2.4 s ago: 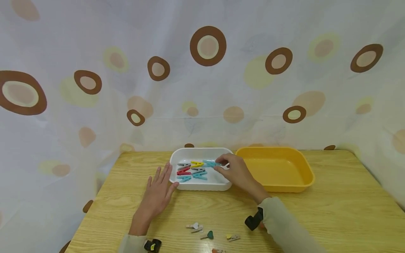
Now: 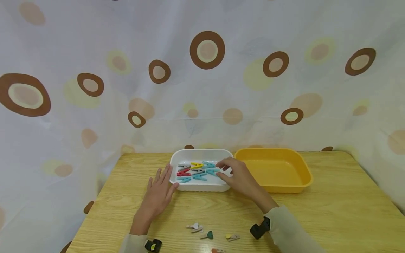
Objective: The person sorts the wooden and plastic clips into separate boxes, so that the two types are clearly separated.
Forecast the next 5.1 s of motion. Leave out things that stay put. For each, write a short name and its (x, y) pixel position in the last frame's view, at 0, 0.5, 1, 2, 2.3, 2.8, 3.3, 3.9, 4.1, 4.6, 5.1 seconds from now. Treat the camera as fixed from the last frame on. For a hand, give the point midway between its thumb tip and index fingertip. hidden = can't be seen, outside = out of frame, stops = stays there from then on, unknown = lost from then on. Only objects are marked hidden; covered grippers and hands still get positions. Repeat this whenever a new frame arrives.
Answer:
wooden clip with white heart: (194, 226) (194, 226) (194, 226) (194, 226) (194, 226) (194, 226) (194, 226) (193, 225) (193, 226) (194, 222) (205, 211)
right hand: (220, 169) (225, 178) (241, 179) (278, 167) (287, 166) (299, 167) unknown

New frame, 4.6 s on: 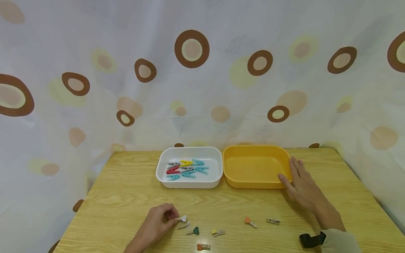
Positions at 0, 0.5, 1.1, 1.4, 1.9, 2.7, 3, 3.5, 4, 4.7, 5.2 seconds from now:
wooden clip with white heart: (182, 219) (191, 208) (210, 193) (220, 185) (236, 171) (250, 166) (251, 164) (252, 165) (248, 173) stops
left hand: (185, 214) (194, 204) (212, 192) (221, 184) (235, 171) (250, 165) (250, 164) (250, 164) (249, 163) (250, 167) (247, 171)

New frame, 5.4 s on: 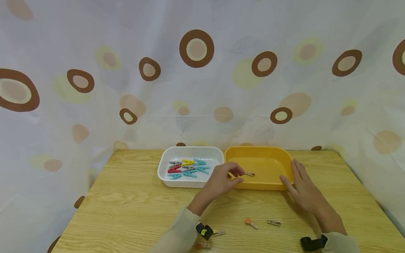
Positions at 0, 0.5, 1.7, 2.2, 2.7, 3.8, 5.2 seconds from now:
pale wooden clip: (187, 225) (187, 225) (187, 225) (187, 225) (186, 225) (192, 217) (221, 190)
left hand: (247, 175) (237, 183) (205, 208) (196, 215) (191, 222) (196, 214) (222, 187)

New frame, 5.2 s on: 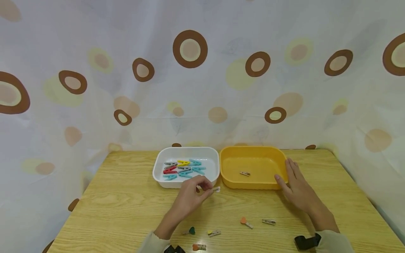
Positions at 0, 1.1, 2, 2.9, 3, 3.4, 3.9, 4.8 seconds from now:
pale wooden clip: (216, 190) (243, 170) (257, 170) (259, 175) stops
left hand: (218, 188) (244, 169) (258, 169) (261, 170) (261, 170) (259, 169) (254, 171) (234, 187)

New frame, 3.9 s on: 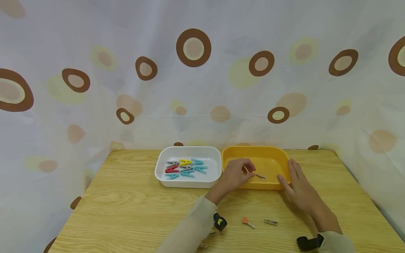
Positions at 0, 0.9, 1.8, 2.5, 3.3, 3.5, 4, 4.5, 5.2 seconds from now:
wooden clip with green heart: (193, 231) (193, 231) (193, 231) (193, 231) (192, 232) (193, 229) (197, 218) (207, 207) (225, 188)
left hand: (257, 171) (236, 186) (208, 206) (197, 224) (196, 226) (196, 224) (200, 214) (209, 203) (226, 186)

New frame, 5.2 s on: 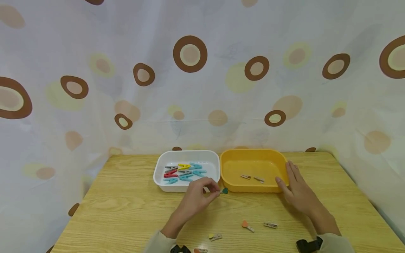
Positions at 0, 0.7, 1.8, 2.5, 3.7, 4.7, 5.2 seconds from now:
wooden clip with green heart: (223, 191) (242, 175) (257, 166) (256, 172) stops
left hand: (225, 190) (242, 174) (256, 166) (256, 166) (244, 174) (218, 204) (210, 224)

